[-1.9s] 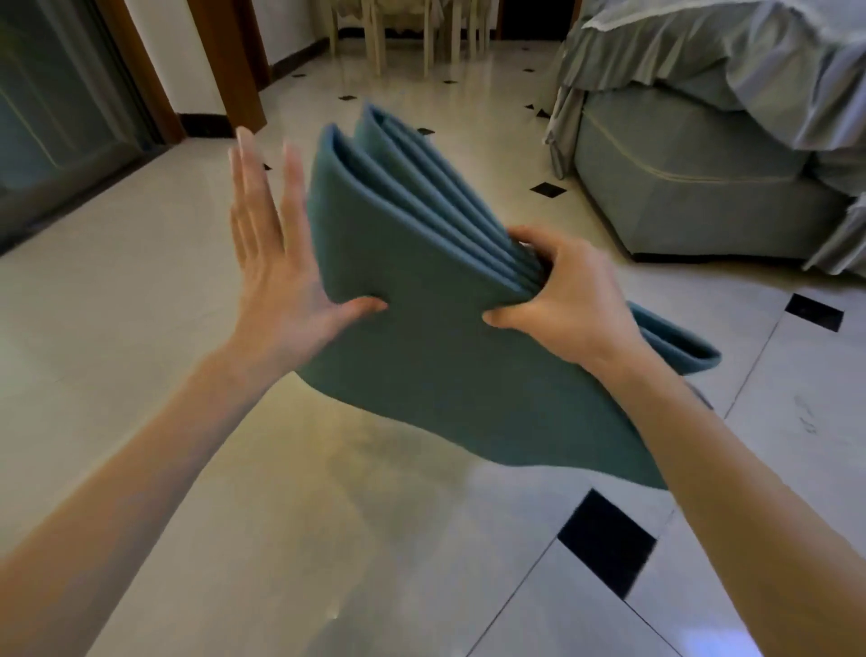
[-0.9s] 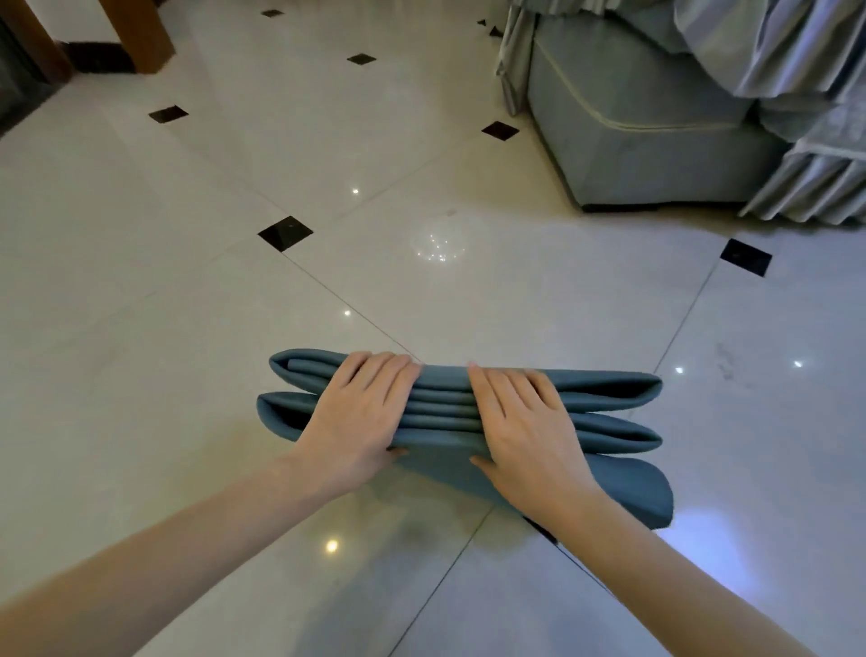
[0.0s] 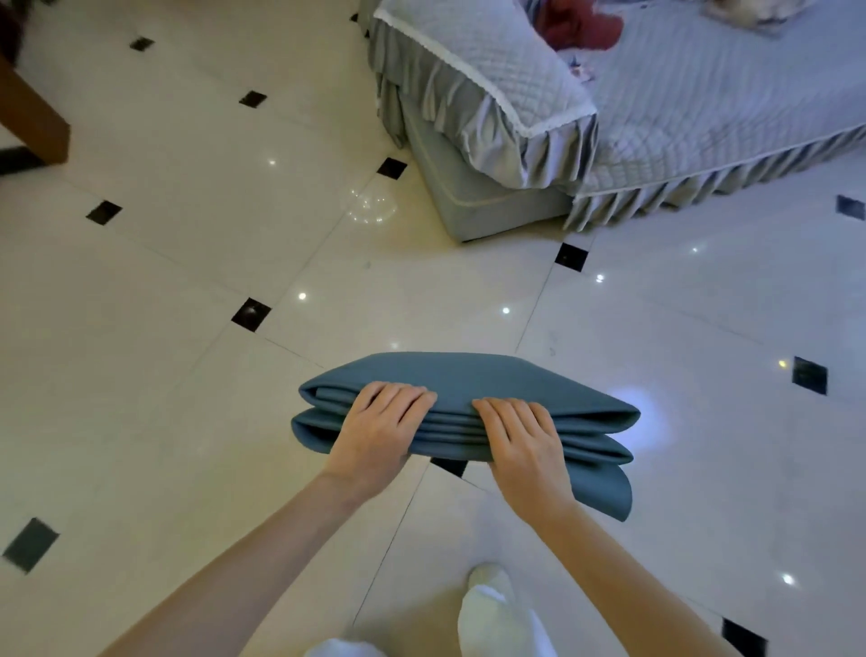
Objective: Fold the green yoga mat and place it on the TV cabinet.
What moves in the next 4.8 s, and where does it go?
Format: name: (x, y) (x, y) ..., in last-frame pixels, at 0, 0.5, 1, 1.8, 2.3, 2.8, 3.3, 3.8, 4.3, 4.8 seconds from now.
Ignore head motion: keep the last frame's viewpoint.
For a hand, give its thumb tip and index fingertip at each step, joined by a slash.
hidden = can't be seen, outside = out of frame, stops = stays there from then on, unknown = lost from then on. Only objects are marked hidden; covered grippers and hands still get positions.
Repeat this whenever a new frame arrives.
folded green yoga mat: (460, 413) outside outside outside outside outside outside outside outside outside
left hand: (404, 442)/(424, 398) (813, 398)/(858, 307) outside outside outside outside outside outside outside outside
right hand: (496, 424)/(484, 400) outside outside outside outside outside outside outside outside outside

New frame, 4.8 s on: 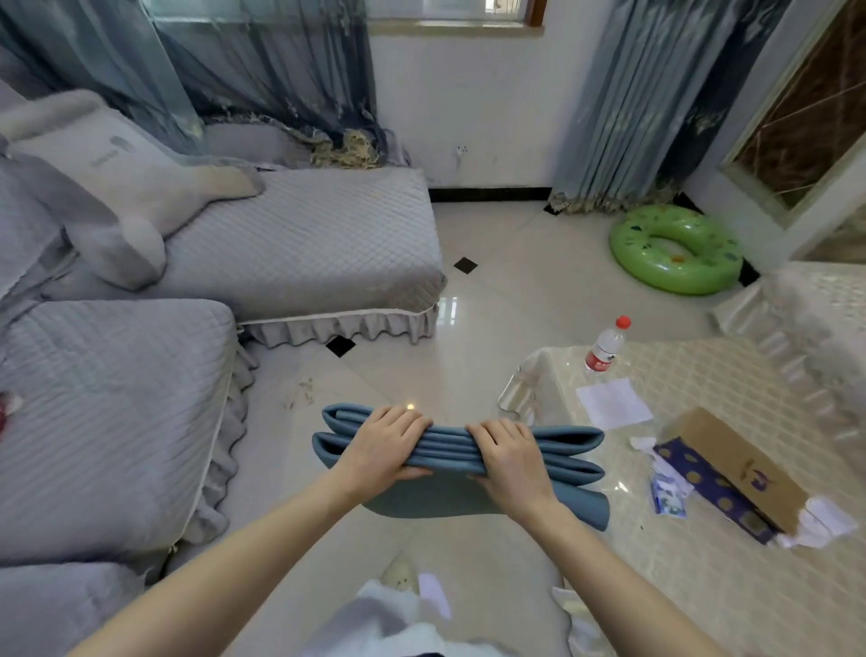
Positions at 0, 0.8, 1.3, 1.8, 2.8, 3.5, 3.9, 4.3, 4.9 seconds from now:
folded green yoga mat: (453, 467) (481, 264) (532, 193) (561, 165) (690, 152) (774, 145) (816, 149) outside outside
left hand: (436, 466)/(425, 425) (468, 264)/(464, 240) (521, 189)/(519, 173) (551, 163)/(558, 146) (678, 151)/(695, 134) (764, 140)/(787, 129) (805, 144)/(831, 136) (854, 169)/outside outside
right hand: (471, 492)/(469, 443) (496, 279)/(494, 251) (550, 208)/(544, 186) (573, 181)/(573, 160) (684, 169)/(703, 151) (765, 159)/(790, 147) (813, 162)/(835, 150) outside outside

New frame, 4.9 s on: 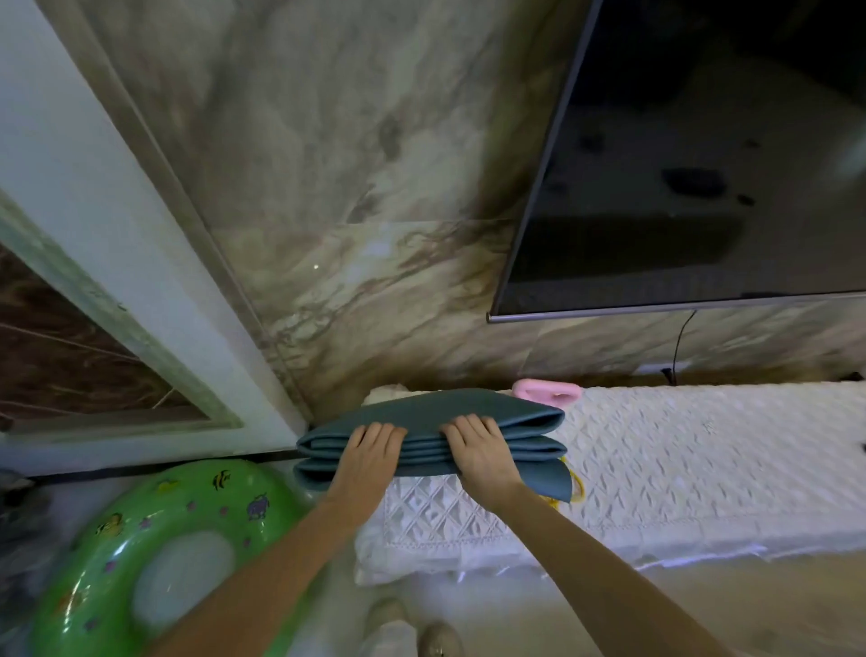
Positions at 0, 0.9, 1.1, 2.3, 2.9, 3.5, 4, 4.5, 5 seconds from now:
folded green yoga mat: (433, 436) (433, 452) (432, 465) (425, 486) (427, 494) (435, 460) (437, 461) stops
left hand: (380, 486)/(396, 439) (394, 522)/(407, 483) (389, 562)/(409, 504) (374, 468)/(336, 456) (368, 479)/(366, 485) (373, 446)/(370, 454) (376, 443)/(364, 454) (377, 428)/(377, 419) (374, 421)/(398, 420)
right hand: (472, 479)/(452, 441) (454, 527)/(443, 485) (455, 571)/(440, 506) (481, 481)/(503, 463) (478, 485)/(493, 484) (488, 451)/(493, 448) (485, 442)/(498, 450) (494, 443)/(493, 440) (580, 465)/(567, 456)

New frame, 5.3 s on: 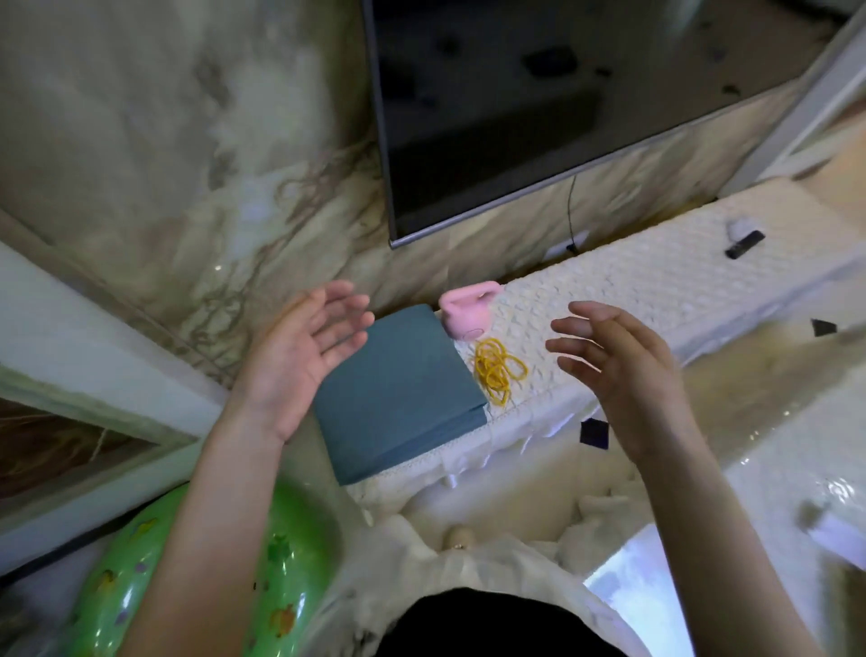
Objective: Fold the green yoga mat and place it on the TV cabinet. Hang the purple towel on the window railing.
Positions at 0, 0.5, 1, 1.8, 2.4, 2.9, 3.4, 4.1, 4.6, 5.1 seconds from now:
left hand: (322, 290)/(350, 286) (438, 319)/(462, 324) outside unknown
right hand: (588, 316)/(569, 306) (772, 497)/(754, 470) outside unknown

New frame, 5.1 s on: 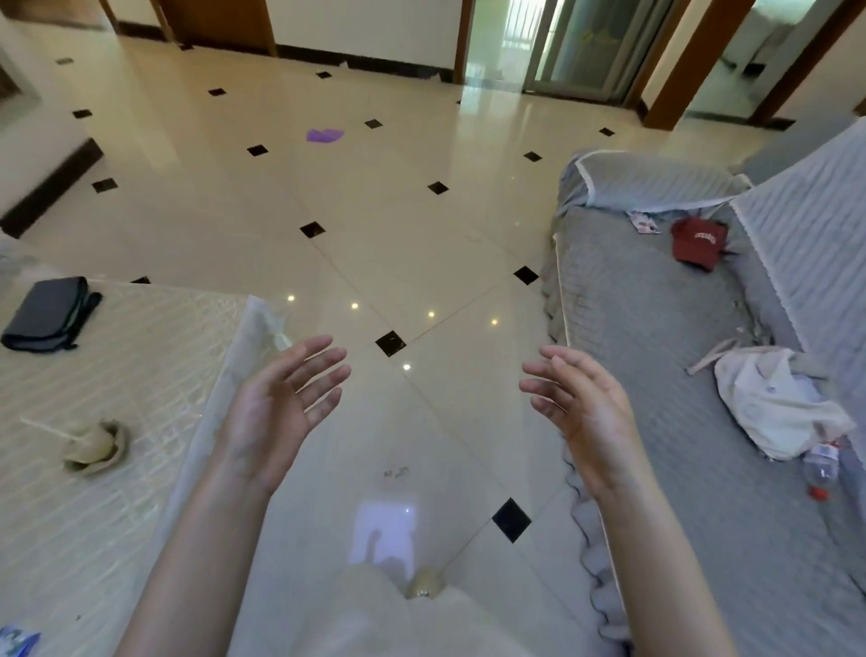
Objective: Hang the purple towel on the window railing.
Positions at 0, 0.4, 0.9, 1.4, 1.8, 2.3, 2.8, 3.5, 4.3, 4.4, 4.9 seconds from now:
left hand: (305, 348)/(333, 338) (305, 229)/(322, 228) (275, 107)/(290, 103) (319, 50)/(330, 44) (338, 23)/(347, 18) outside outside outside outside outside outside
right hand: (550, 359)/(539, 350) (482, 239)/(475, 232) (423, 113)/(416, 102) (416, 56)/(410, 48) (409, 23)/(405, 17) outside outside outside outside stops

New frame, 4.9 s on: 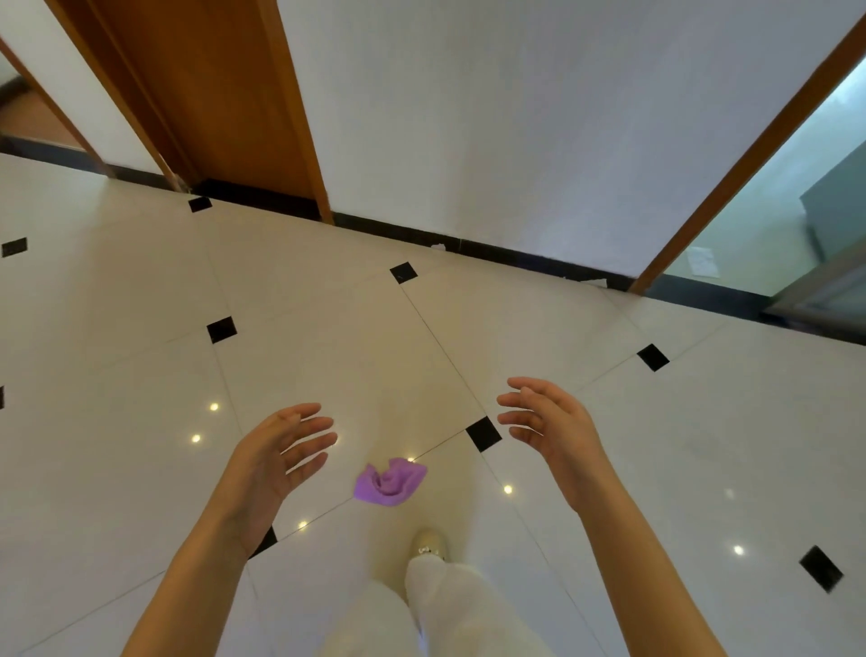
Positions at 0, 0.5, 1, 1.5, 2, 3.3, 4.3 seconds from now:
purple towel: (390, 482) (390, 482) (390, 482) (390, 482) (384, 482) (399, 392) (499, 491)
left hand: (298, 416)/(323, 406) (334, 364)/(347, 360) (351, 420)/(354, 416) (359, 473)/(366, 467) (391, 485)/(382, 486) (378, 383)/(383, 382) (493, 428)/(506, 430)
right hand: (519, 391)/(505, 382) (459, 355)/(452, 345) (413, 416)/(409, 408) (403, 463)/(400, 453) (400, 477)/(404, 460) (422, 392)/(416, 379) (560, 530)/(565, 516)

